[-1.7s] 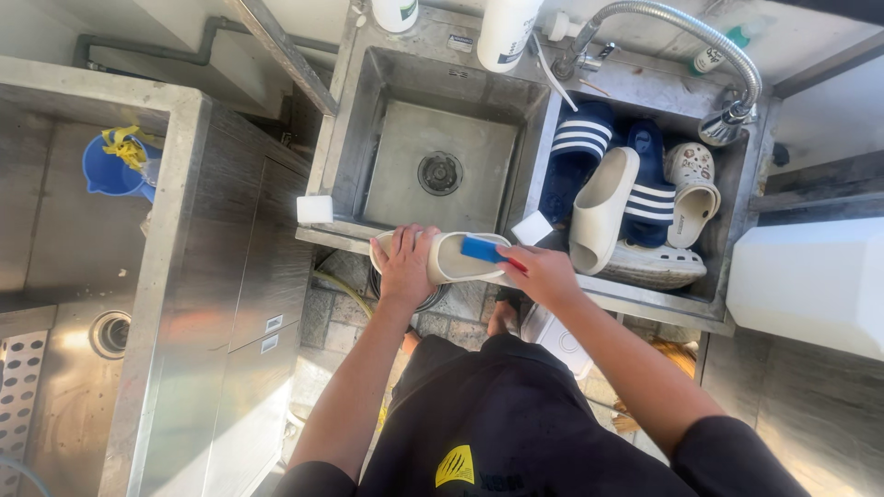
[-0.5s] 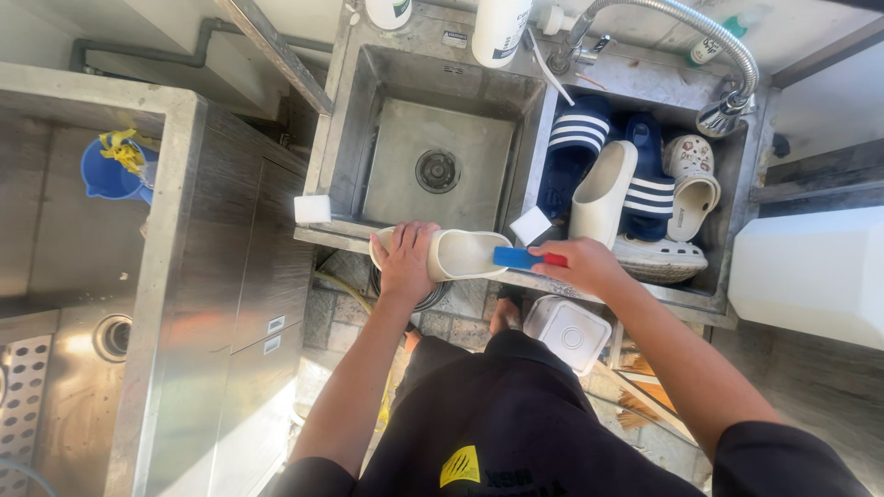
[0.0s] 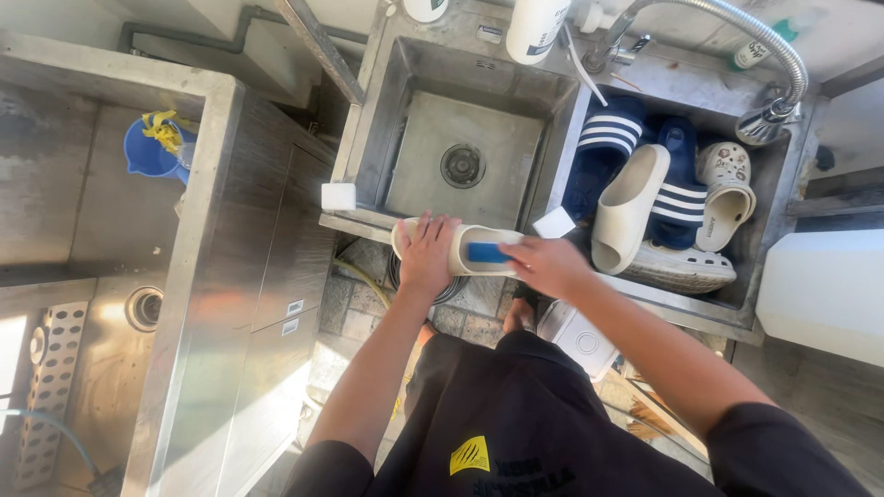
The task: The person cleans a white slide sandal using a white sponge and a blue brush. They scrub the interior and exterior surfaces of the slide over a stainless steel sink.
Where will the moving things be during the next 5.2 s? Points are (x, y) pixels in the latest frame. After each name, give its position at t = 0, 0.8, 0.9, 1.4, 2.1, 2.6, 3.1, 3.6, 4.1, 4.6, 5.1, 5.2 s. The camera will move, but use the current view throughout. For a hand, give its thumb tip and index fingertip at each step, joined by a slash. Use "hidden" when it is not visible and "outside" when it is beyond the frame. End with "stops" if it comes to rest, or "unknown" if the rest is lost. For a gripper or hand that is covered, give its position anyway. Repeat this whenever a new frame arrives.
white slide sandal: (459, 248) (457, 251) (458, 252) (462, 247) (461, 251) (448, 244) (434, 237) stops
blue brush with red handle: (499, 254) (481, 248) (490, 255) (492, 263) (534, 259) (482, 249) (524, 272) (508, 260) (507, 250) (504, 244) (496, 241) (492, 234)
left hand: (446, 265)/(455, 225) (447, 267)/(456, 223) (447, 276)/(454, 224) (455, 262)/(457, 220) (451, 265)/(454, 222) (455, 280)/(432, 212) (449, 248)/(437, 254) (445, 276)/(425, 202) (440, 279)/(439, 217) stops
right hand: (511, 266)/(502, 249) (481, 258)/(475, 241) (500, 267)/(493, 249) (495, 276)/(492, 261) (542, 272)/(540, 253) (490, 259)/(488, 238) (530, 288)/(532, 266) (519, 274)/(512, 252) (514, 264)/(514, 246) (508, 253)/(509, 237) (499, 253)/(500, 237) (490, 247)/(492, 232)

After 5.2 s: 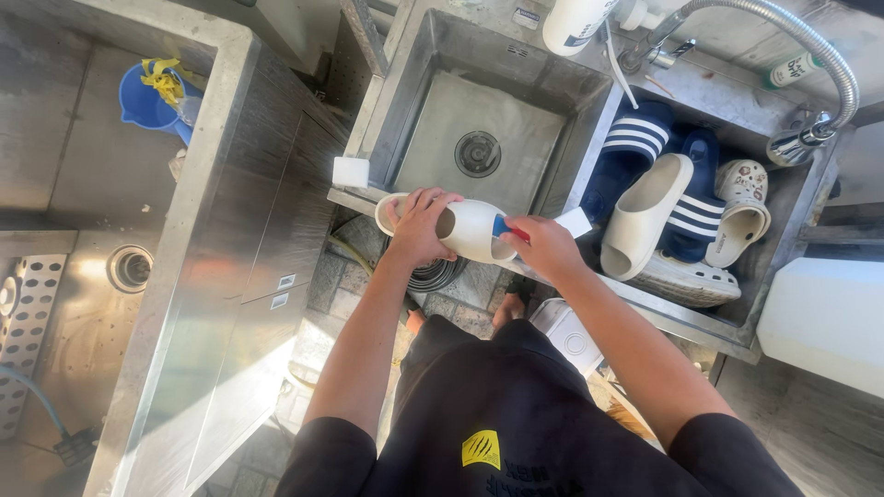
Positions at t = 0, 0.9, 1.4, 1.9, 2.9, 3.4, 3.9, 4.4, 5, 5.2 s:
blue brush with red handle: (507, 228) (525, 268) (535, 257) (523, 236) (501, 241) (498, 247) (510, 231) (520, 233) (526, 249) (500, 226)
right hand: (504, 241)/(507, 226) (533, 281)/(538, 264) (532, 274)/(541, 260) (523, 257)/(533, 247) (507, 249)/(492, 233) (507, 253)/(492, 235) (513, 239)/(525, 225) (530, 245)/(536, 240) (545, 259)/(546, 253) (510, 239)/(513, 235)

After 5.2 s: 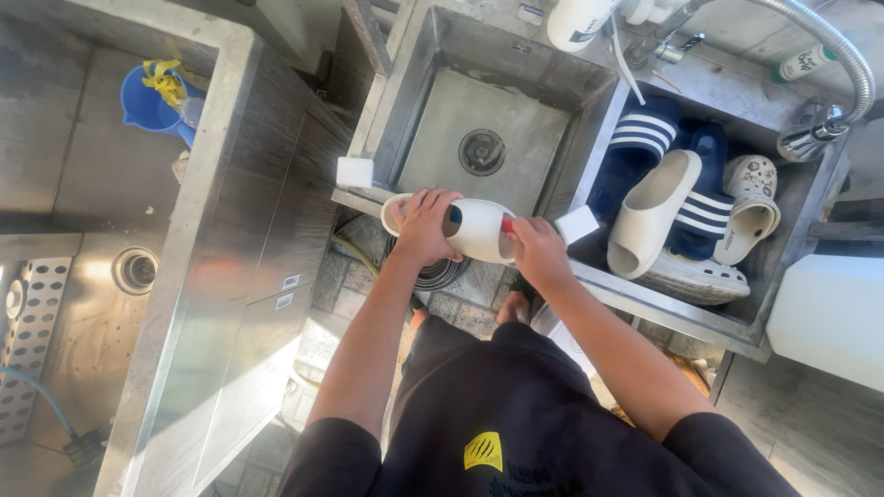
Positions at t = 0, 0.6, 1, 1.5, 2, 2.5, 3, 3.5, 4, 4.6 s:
blue brush with red handle: (503, 225) (524, 243) (509, 244) (530, 232) (516, 264) (508, 263) (476, 230) (477, 248) (511, 259) (507, 247)
left hand: (457, 265)/(459, 200) (459, 267)/(462, 202) (459, 266)/(461, 202) (466, 257)/(454, 190) (482, 273)/(419, 236) (442, 274)/(419, 205) (442, 265)/(454, 200) stops
right hand: (513, 237)/(516, 234) (533, 256)/(536, 250) (506, 254)/(504, 242) (544, 239)/(533, 231) (533, 271)/(524, 255) (523, 282)/(517, 267) (468, 237)/(464, 222) (479, 260)/(478, 247) (523, 273)/(514, 257) (519, 261)/(514, 246)

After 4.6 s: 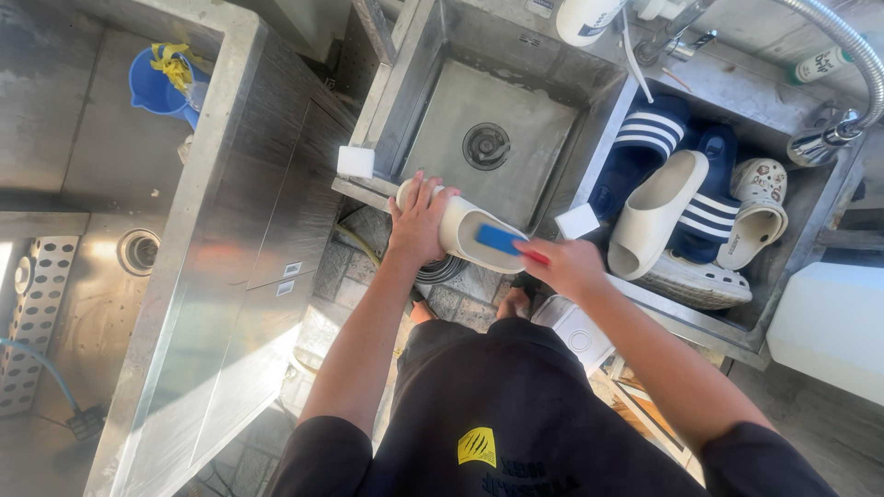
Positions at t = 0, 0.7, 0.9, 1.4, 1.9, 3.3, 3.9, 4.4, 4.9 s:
white slide sandal: (463, 228) (461, 229) (460, 229) (449, 167) (503, 157) (491, 138) (459, 208) stops
blue brush with red handle: (511, 246) (487, 237) (500, 246) (620, 251) (655, 280) (666, 124) (730, 90) (718, 62) (732, 65)
left hand: (442, 254)/(457, 196) (443, 257)/(456, 195) (444, 258)/(451, 194) (457, 204)/(433, 136) (510, 190)/(486, 128) (479, 179)/(450, 165) (446, 242)/(442, 213) (461, 249)/(450, 188) (467, 249)/(452, 186)
right hand: (522, 260)/(519, 245) (490, 252)/(487, 238) (513, 266)/(505, 248) (619, 279)/(628, 259) (648, 309)/(654, 287) (655, 182)/(653, 164) (709, 135)/(733, 115) (723, 105)/(733, 76) (663, 159)/(680, 131)

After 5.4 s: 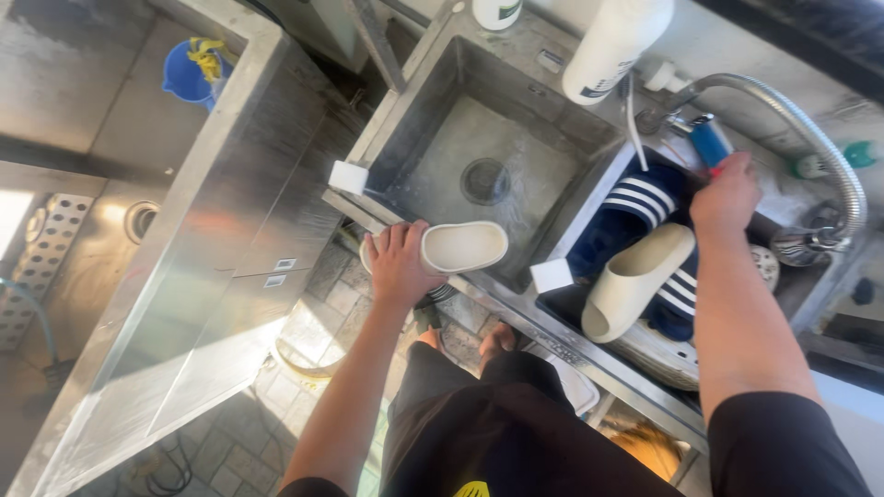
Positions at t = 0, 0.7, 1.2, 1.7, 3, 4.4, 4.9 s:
white slide sandal: (434, 248) (425, 248) (429, 290) (434, 277) stops
blue brush with red handle: (714, 149) (507, 233) (485, 276) (501, 319) (516, 316) (515, 302) (486, 291)
left hand: (445, 281)/(424, 225) (437, 279)/(416, 228) (453, 320)/(414, 255) (425, 288)/(462, 263) (426, 297)/(463, 252) (434, 305)/(464, 249) (440, 300)/(464, 251)
right hand: (712, 179)/(724, 168) (510, 243)/(507, 227) (491, 288)/(496, 266) (507, 333)/(513, 311) (517, 325)/(520, 304) (514, 310)/(519, 290) (495, 301)/(495, 278)

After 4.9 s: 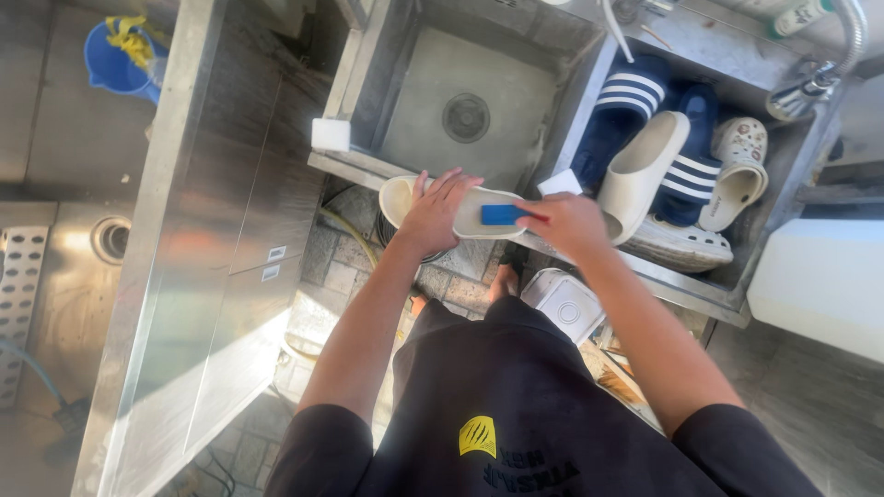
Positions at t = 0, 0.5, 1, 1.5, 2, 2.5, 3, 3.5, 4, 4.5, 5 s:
blue brush with red handle: (512, 215) (486, 222) (493, 226) (504, 220) (492, 204) (496, 201) (488, 222) (501, 222) (535, 212) (548, 207) (521, 229)
right hand: (520, 225)/(515, 202) (497, 232)/(488, 210) (500, 235)/(492, 213) (511, 231)/(506, 209) (499, 215)/(496, 192) (499, 213)/(521, 199) (487, 233)/(509, 222) (508, 230)/(526, 221) (534, 222)/(555, 213) (550, 215)/(575, 206) (525, 240)/(544, 228)

